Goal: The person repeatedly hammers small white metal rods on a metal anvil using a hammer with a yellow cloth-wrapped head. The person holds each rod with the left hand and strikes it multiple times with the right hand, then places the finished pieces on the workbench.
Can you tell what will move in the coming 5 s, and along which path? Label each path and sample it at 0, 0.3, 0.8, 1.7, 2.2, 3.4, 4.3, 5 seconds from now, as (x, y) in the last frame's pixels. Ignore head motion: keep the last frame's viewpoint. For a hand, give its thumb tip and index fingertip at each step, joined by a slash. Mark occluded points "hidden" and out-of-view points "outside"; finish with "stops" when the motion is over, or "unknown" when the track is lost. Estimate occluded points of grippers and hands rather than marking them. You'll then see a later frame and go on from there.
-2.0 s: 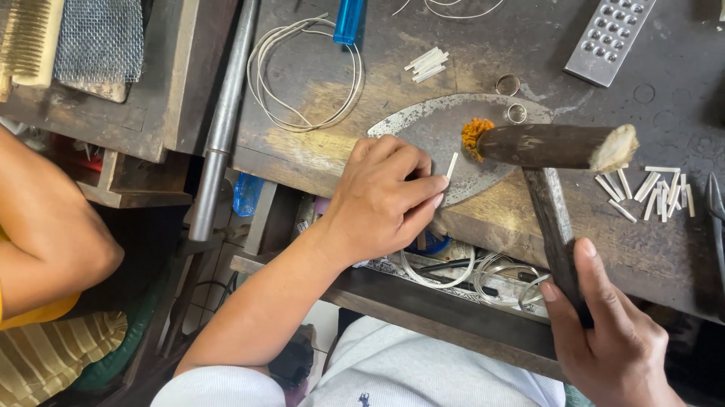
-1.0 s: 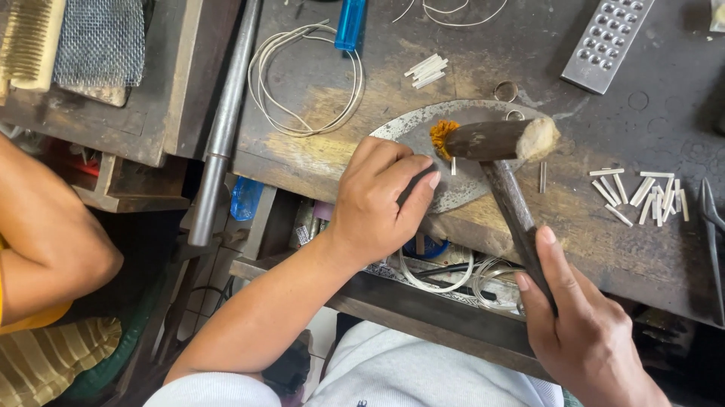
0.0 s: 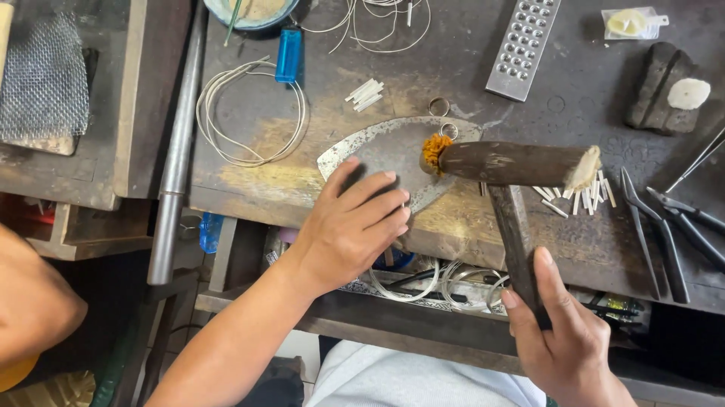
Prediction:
hammer with yellow cloth-wrapped head: (505, 176) (509, 170) (469, 170) (436, 172) (449, 196) (558, 113) (547, 120) (472, 282)
small white metal rod: (388, 190) (389, 192) (380, 179) (383, 187) hidden (390, 137) (369, 86) hidden
left hand: (407, 218)/(405, 217) (388, 177)/(386, 164) (385, 198)/(381, 191) (356, 176)/(361, 183) (354, 177)/(359, 182) (377, 128)/(392, 118) (373, 98)/(362, 72) (580, 190)/(598, 174)
right hand: (512, 298)/(547, 260) (512, 291)/(549, 249) (495, 287)/(518, 250) (478, 288)/(489, 243) (485, 302)/(499, 266) (559, 258)/(588, 183) (553, 254)/(581, 187) (542, 324)/(568, 278)

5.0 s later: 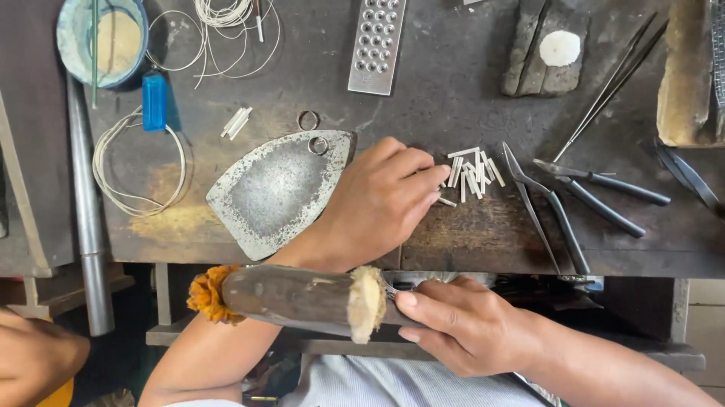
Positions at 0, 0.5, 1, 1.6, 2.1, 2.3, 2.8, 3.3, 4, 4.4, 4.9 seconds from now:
hammer with yellow cloth-wrapped head: (323, 308) (322, 291) (336, 286) (366, 189) (363, 154) (363, 184) (332, 190) (333, 195) (296, 199) (291, 213) (302, 202)
small white metal rod: hidden hidden hidden hidden (230, 219) (222, 223) (199, 238) stops
left hand: (436, 190)/(444, 173) (442, 184)/(439, 200) (443, 174)/(437, 194) (257, 208)/(261, 206) (240, 241)/(231, 224) (232, 243)/(223, 223) (189, 239)/(196, 232) (153, 226)/(173, 226) (151, 227)/(170, 227) (148, 227)/(169, 227) (174, 226)/(182, 225)
right hand: (410, 330)/(405, 293) (410, 329)/(405, 289) (410, 330)/(408, 290) (420, 289)/(428, 236) (406, 278)/(410, 224) (395, 309)/(400, 259) (378, 309)/(381, 263) (376, 303)/(376, 272) (351, 302)/(341, 264) (342, 308)/(333, 273) (358, 302)/(348, 261)

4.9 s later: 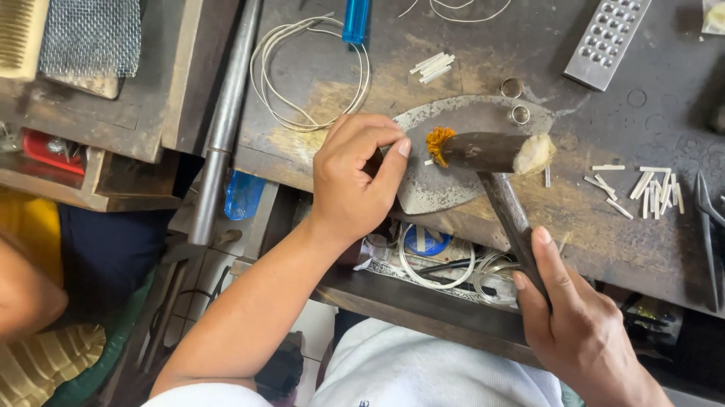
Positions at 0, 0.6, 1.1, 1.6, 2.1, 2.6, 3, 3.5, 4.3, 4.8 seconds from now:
hammer with yellow cloth-wrapped head: (491, 165) (555, 153) (539, 153) (509, 158) (492, 158) (493, 157) (486, 175) (559, 146) (496, 144) (492, 168)
small white metal rod: (433, 162) (459, 201) (448, 158) (438, 159) (438, 159) (438, 159) (440, 157) (444, 154) (448, 161) (448, 161)
left hand: (401, 141)/(406, 144) (454, 201)/(443, 205) (447, 162)/(446, 149) (419, 146)/(423, 138) (407, 140)/(412, 131) (394, 137)/(399, 128) (393, 136)/(398, 127) (426, 172)/(431, 171) (414, 155)/(419, 153) (404, 152)/(410, 150)
right hand: (521, 285)/(544, 237) (552, 285)/(597, 242) (548, 282)/(590, 238) (536, 288)/(568, 233) (527, 281)/(551, 228) (527, 280)/(551, 230) (521, 286)/(545, 241) (556, 276)/(603, 234) (522, 272)/(547, 221) (522, 287)/(546, 241)

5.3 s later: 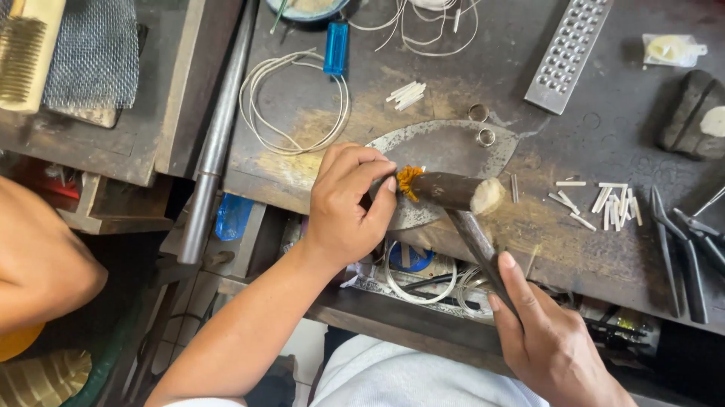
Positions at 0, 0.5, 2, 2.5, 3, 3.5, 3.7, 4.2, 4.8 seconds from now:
hammer with yellow cloth-wrapped head: (453, 203) (536, 163) (521, 119) (499, 180) (516, 188) (482, 184) (499, 185) (440, 96) (454, 121)
small white metal rod: (421, 171) (426, 219) (460, 173) (443, 176) (430, 177) (422, 179) (427, 178) (458, 213) (476, 229)
left hand: (388, 176)/(393, 167) (422, 216)/(421, 225) (414, 180)/(420, 193) (413, 181)/(410, 197) (406, 178)/(399, 197) (411, 179)/(396, 195) (411, 177)/(402, 195) (433, 214)/(432, 225) (460, 245)/(474, 232)
right hand: (494, 307)/(512, 261) (530, 289)/(571, 237) (532, 268)/(573, 211) (531, 295)/(561, 244) (534, 297)/(568, 259) (517, 293)/(533, 247) (525, 295)/(550, 251) (456, 249)/(506, 192) (469, 240)/(530, 208)

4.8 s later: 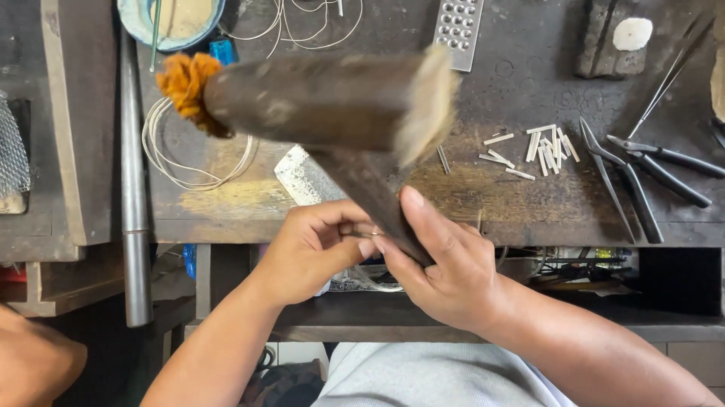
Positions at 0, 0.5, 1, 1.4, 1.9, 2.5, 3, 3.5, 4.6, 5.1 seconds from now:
hammer with yellow cloth-wrapped head: (323, 127) (411, 35) (389, 39) (402, 146) (386, 167) (394, 169) (430, 147) (388, 158) (368, 182) (385, 167)
small white metal rod: (365, 234) (383, 230) (367, 215) (332, 182) (324, 189) (326, 186) (324, 179) (318, 184) stops
left hand: (375, 245)/(387, 227) (369, 237)/(367, 243) (352, 220)/(352, 227) (317, 191)/(323, 196) (315, 191)/(314, 200) (316, 189)/(316, 198) (312, 187)/(317, 185) (274, 172)/(278, 167) (259, 168)/(264, 165) (264, 168)/(268, 160)
right hand: (384, 237)/(416, 197) (396, 228)/(453, 137) (395, 223)/(436, 140) (462, 261)/(475, 213) (452, 267)/(449, 224) (453, 271)/(453, 226) (473, 258)/(489, 216) (446, 259)/(446, 217) (429, 269)/(425, 231) (444, 265)/(445, 221)

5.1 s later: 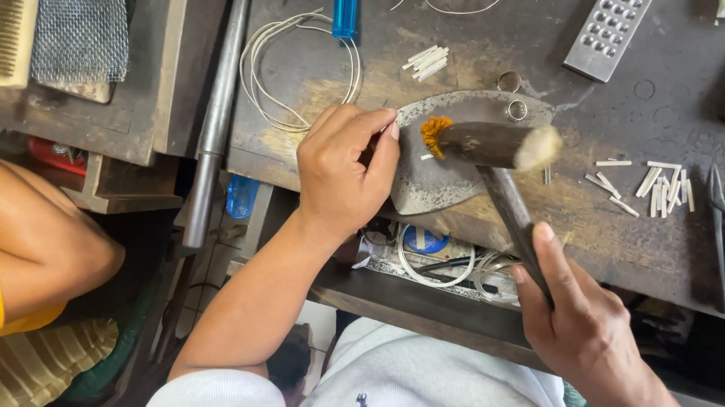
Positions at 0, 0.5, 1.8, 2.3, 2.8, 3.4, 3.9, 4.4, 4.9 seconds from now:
hammer with yellow cloth-wrapped head: (491, 159) (508, 155) (667, 140) (603, 162) (557, 271) (556, 245) (603, 157) (642, 128) (519, 173)
small white metal rod: (429, 156) (429, 157) (442, 43) hidden hidden hidden hidden hidden hidden
small white metal rod: hidden hidden hidden hidden hidden hidden (439, 159) (432, 161) (425, 164)
left hand: (388, 123)/(395, 116) (421, 156)/(415, 144) (442, 50)/(440, 30) (462, 31)/(463, 13) (667, 187)/(684, 168) (690, 155)/(691, 168) (407, 162)/(438, 160) (410, 167)/(422, 164) (405, 167)/(421, 160)
right hand: (521, 277)/(546, 233) (528, 278)/(558, 233) (583, 255)/(627, 200) (582, 266)/(641, 209) (625, 301)/(616, 273) (594, 307)/(650, 268) (570, 271)/(636, 220) (590, 271)/(660, 223) (531, 294)/(564, 255)

